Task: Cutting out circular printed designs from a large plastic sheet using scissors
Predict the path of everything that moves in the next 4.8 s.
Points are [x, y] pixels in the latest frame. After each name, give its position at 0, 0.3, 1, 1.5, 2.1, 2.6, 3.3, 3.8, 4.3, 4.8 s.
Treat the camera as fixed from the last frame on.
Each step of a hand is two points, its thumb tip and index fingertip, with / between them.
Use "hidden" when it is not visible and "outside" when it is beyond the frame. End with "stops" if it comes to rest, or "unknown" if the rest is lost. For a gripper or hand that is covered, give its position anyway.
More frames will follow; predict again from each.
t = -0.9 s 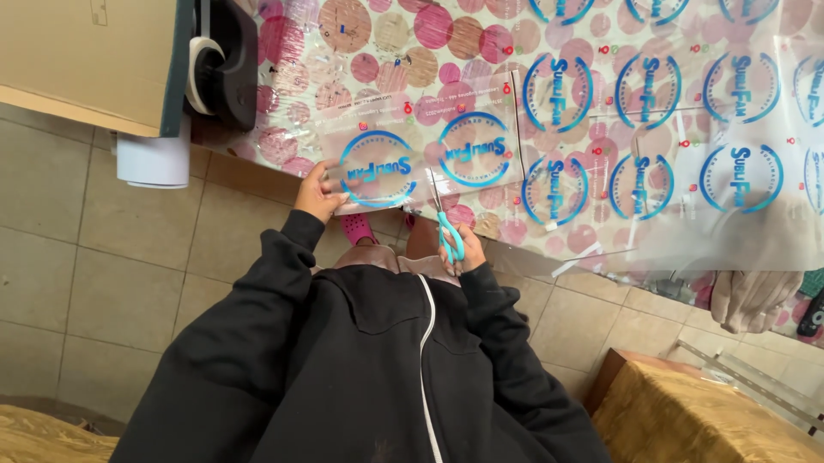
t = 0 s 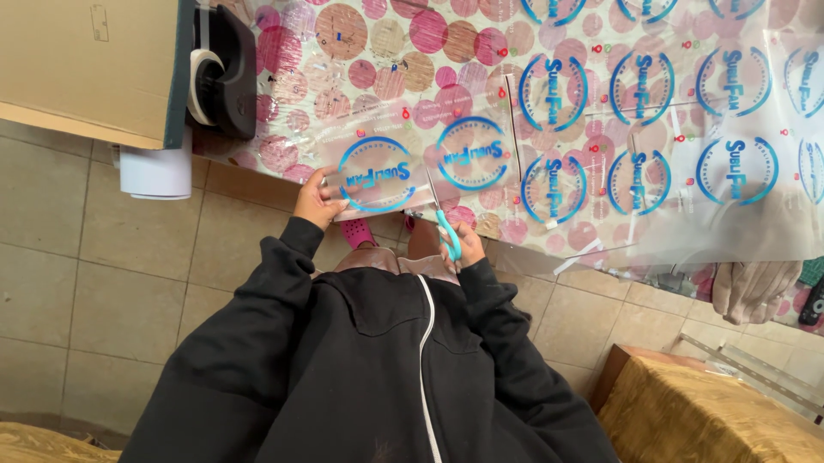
turquoise-handled scissors: [442, 219] [440, 211] [438, 204] [436, 195] [431, 180] [427, 177] [427, 169] [464, 188] [482, 206] [493, 208]
clear plastic piece with blue logo: [377, 171] [377, 178] [378, 183] [378, 185] [379, 189] [376, 192] [367, 195] outside outside outside
clear plastic piece with blue logo: [472, 150] [475, 157] [477, 160] [478, 162] [475, 163] [473, 168] stops
left hand: [348, 203]/[340, 165] [350, 210]/[341, 171] [351, 216]/[342, 178] [350, 219]/[340, 180] [351, 224]/[341, 183] [348, 226]/[338, 185] [337, 228]/[329, 186] outside [24, 3]/[23, 43] outside
right hand: [442, 231]/[445, 231] [439, 222]/[441, 223] [434, 213]/[437, 215] [433, 202]/[436, 205] [429, 188]/[432, 192] [422, 186]/[430, 188] [421, 181]/[428, 179] [463, 205]/[467, 204] [479, 220]/[480, 223] [490, 217]/[492, 219]

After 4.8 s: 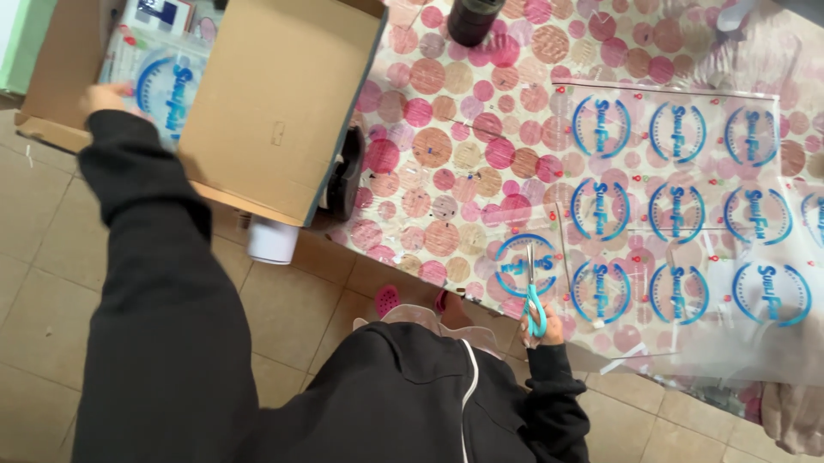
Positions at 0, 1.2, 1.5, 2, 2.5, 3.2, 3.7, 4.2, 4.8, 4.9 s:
turquoise-handled scissors: [533, 295] [544, 279] [496, 326] [489, 317] [487, 310] [486, 309] [484, 306] [483, 302] stops
clear plastic piece with blue logo: [525, 262] [492, 259] [448, 246] [444, 249] [444, 253] [447, 261] [446, 264] [446, 270] [447, 277] [447, 277]
left hand: [142, 61]/[106, 72] [452, 263]/[454, 258] [405, 254]/[404, 243] [401, 255]/[404, 243] [403, 259]/[405, 249] [404, 266]/[407, 255] [401, 268]/[403, 257] [402, 274]/[405, 262] [404, 281]/[407, 269] [403, 281]/[407, 269]
right hand: [531, 303]/[532, 304] [530, 291]/[547, 277] [497, 334]/[486, 327] [489, 323]/[477, 319] [485, 317]/[474, 310] [483, 315]/[473, 309] [480, 314]/[473, 308] [476, 311]/[473, 306] stops

